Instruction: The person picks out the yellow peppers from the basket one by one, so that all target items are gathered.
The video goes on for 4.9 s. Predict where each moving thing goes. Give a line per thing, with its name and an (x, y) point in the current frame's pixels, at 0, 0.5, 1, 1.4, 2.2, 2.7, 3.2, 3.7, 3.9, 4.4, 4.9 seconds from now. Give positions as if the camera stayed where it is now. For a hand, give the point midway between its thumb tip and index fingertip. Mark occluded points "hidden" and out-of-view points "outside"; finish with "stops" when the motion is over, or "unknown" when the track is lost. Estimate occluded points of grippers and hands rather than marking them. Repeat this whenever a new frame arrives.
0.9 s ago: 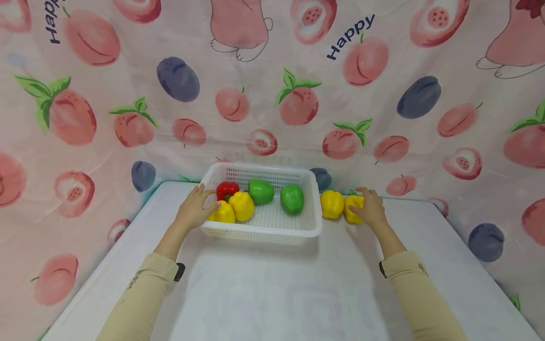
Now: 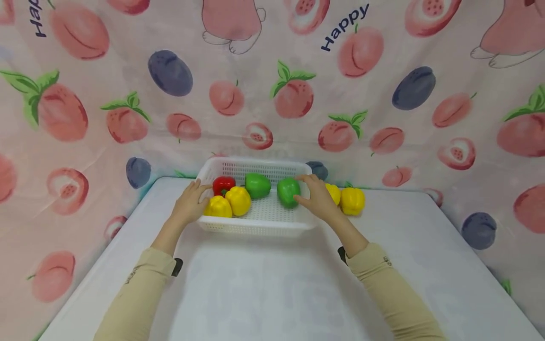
right hand: (296, 188) (264, 193) (252, 193) (249, 195) (246, 194) (238, 190) (233, 193) (235, 195) (234, 198) (234, 200) (237, 202)

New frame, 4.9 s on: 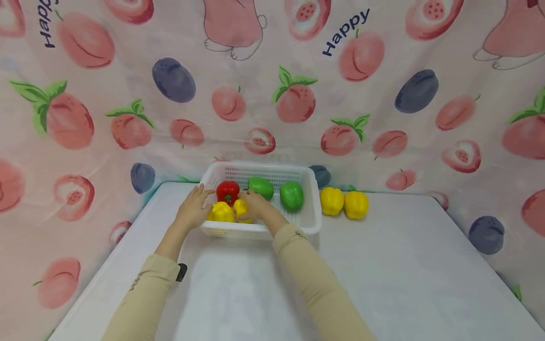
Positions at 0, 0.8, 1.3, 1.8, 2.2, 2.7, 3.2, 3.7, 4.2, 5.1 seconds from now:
yellow bell pepper: (243, 210) (247, 207) (249, 206) (254, 205) (255, 201) (255, 200) (260, 199) (263, 200) (274, 205) (304, 206)
right hand: (240, 206) (243, 204) (247, 203) (252, 202) (253, 197) (256, 196) (261, 195) (265, 199) (277, 204) (312, 195)

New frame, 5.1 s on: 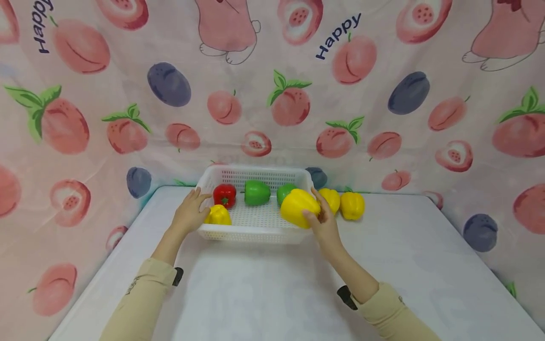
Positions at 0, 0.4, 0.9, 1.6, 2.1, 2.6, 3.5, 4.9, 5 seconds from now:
yellow bell pepper: (300, 208) (315, 208) (314, 207) (332, 208) (342, 210) (345, 212) (339, 208) stops
right hand: (308, 197) (326, 198) (323, 198) (339, 200) (346, 199) (348, 202) (340, 199) (335, 200) (335, 200)

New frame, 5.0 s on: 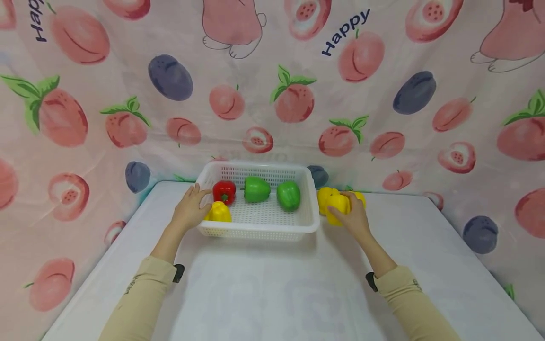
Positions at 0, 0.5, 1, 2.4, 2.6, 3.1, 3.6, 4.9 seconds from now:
yellow bell pepper: (337, 209) (334, 217) (332, 222) stops
right hand: (336, 200) (334, 206) (332, 213) (329, 214) (329, 212) (333, 208) (332, 205) (309, 199)

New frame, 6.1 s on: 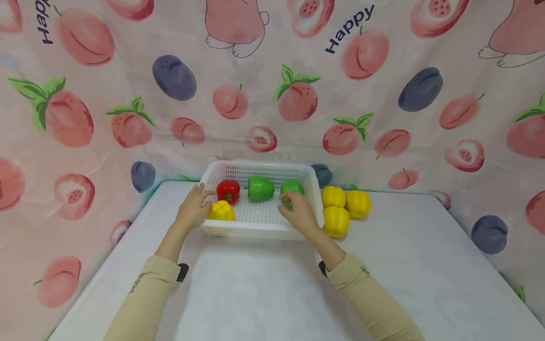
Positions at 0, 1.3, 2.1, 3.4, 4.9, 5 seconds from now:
right hand: (281, 203) (243, 203) (221, 206) (218, 208) (222, 204) (223, 204)

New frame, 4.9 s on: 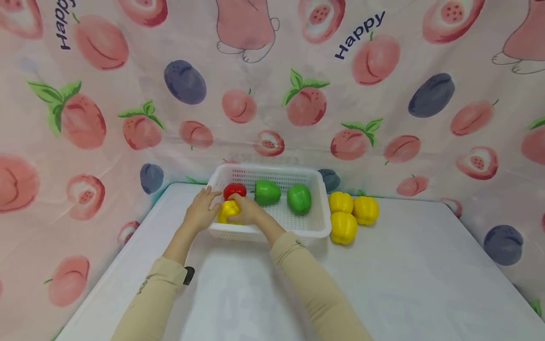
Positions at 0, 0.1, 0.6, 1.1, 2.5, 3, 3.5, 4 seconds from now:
yellow bell pepper: (229, 212) (229, 212) (233, 212) (239, 210) (255, 205) (262, 204) (267, 206) (279, 198)
right hand: (229, 207) (229, 207) (233, 207) (239, 204) (258, 203) (264, 203) (271, 205) (284, 197)

